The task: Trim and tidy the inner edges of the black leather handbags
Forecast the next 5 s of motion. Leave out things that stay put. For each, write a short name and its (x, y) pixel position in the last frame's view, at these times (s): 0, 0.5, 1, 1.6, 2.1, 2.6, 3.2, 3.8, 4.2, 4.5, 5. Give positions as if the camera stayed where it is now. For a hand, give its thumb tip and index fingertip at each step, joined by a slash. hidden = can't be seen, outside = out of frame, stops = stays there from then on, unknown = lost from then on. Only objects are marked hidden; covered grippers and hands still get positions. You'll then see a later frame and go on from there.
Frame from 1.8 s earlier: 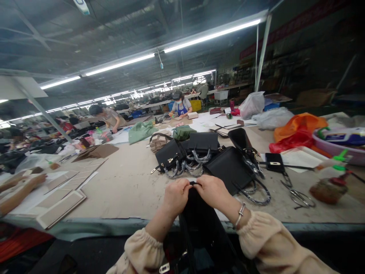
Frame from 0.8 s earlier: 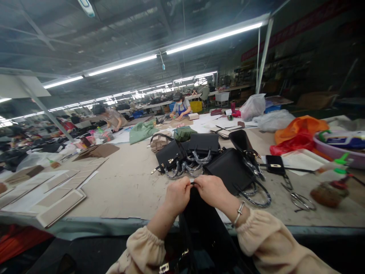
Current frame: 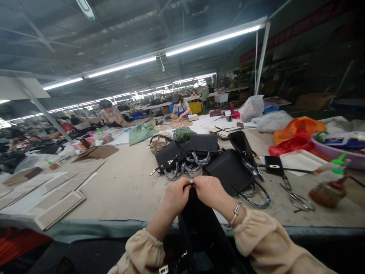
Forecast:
black leather handbag: (202, 235) (202, 236) (202, 236) (203, 237) (203, 237) (203, 238) (203, 238) (203, 238) (203, 238) (202, 242) (195, 242)
left hand: (188, 186)/(191, 185) (188, 187)/(191, 188) (188, 187)/(190, 187) (189, 187)/(191, 188) (188, 188)/(190, 188) (189, 188)/(190, 189) (190, 188)/(190, 189) (189, 188)/(190, 189) (189, 193)/(188, 183) (180, 200)/(180, 190) (176, 191)/(178, 190)

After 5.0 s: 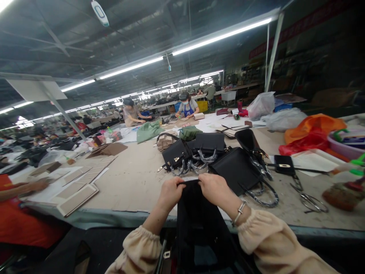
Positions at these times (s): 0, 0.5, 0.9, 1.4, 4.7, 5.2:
black leather handbag: (201, 233) (204, 233) (201, 225) (201, 208) hidden (209, 197)
left hand: (183, 185)/(185, 185) (187, 191)/(185, 193) (189, 179)/(188, 181) (191, 178)/(190, 172) unknown
right hand: (200, 182)/(202, 185) (203, 182)/(204, 185) (208, 176)/(209, 179) (211, 171)/(206, 169) unknown

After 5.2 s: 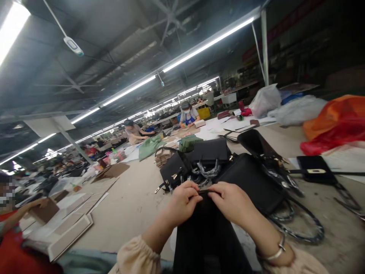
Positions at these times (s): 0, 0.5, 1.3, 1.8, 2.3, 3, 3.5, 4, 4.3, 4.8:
left hand: (200, 197)/(201, 202) (198, 198)/(200, 196) (199, 196)/(200, 197) (199, 196)/(202, 198) (197, 192)/(200, 195) (197, 192)/(198, 195) stops

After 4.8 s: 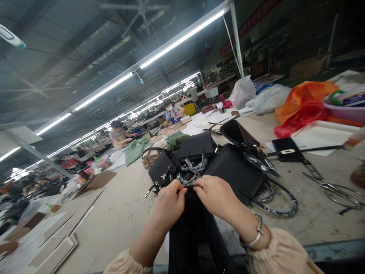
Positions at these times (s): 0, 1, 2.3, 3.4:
black leather handbag: (196, 237) (200, 238) (203, 242) (220, 247)
left hand: (183, 189)/(182, 194) (184, 189)/(188, 191) stops
right hand: (197, 185)/(194, 190) (198, 188)/(193, 188) (199, 180)/(200, 188) (207, 192)/(211, 195)

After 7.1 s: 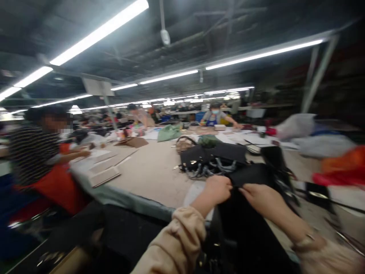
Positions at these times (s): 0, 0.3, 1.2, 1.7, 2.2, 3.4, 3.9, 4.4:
black leather handbag: (246, 231) (246, 243) (242, 230) (244, 233) (245, 238) (243, 240) stops
left hand: (231, 188)/(231, 190) (229, 184)/(229, 187) (222, 185)/(222, 185) (221, 188)/(221, 188) (220, 189)/(215, 194) unknown
right hand: (242, 187)/(246, 197) (236, 190)/(238, 184) (234, 185)/(233, 187) (235, 185)/(235, 188) (232, 187)/(233, 190) (227, 185)/(230, 187) stops

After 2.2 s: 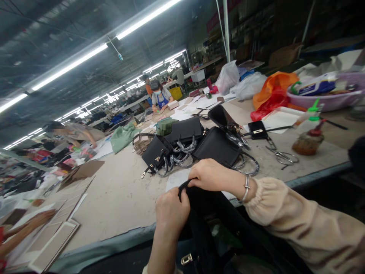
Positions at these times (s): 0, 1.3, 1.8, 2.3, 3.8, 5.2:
black leather handbag: (220, 232) (218, 238) (218, 235) (218, 234) (225, 236) (192, 209)
right hand: (191, 183)/(194, 182) (186, 182)/(191, 180) (186, 181)/(191, 180) (187, 180)/(190, 179) (200, 183)/(196, 174) (188, 165)/(187, 164)

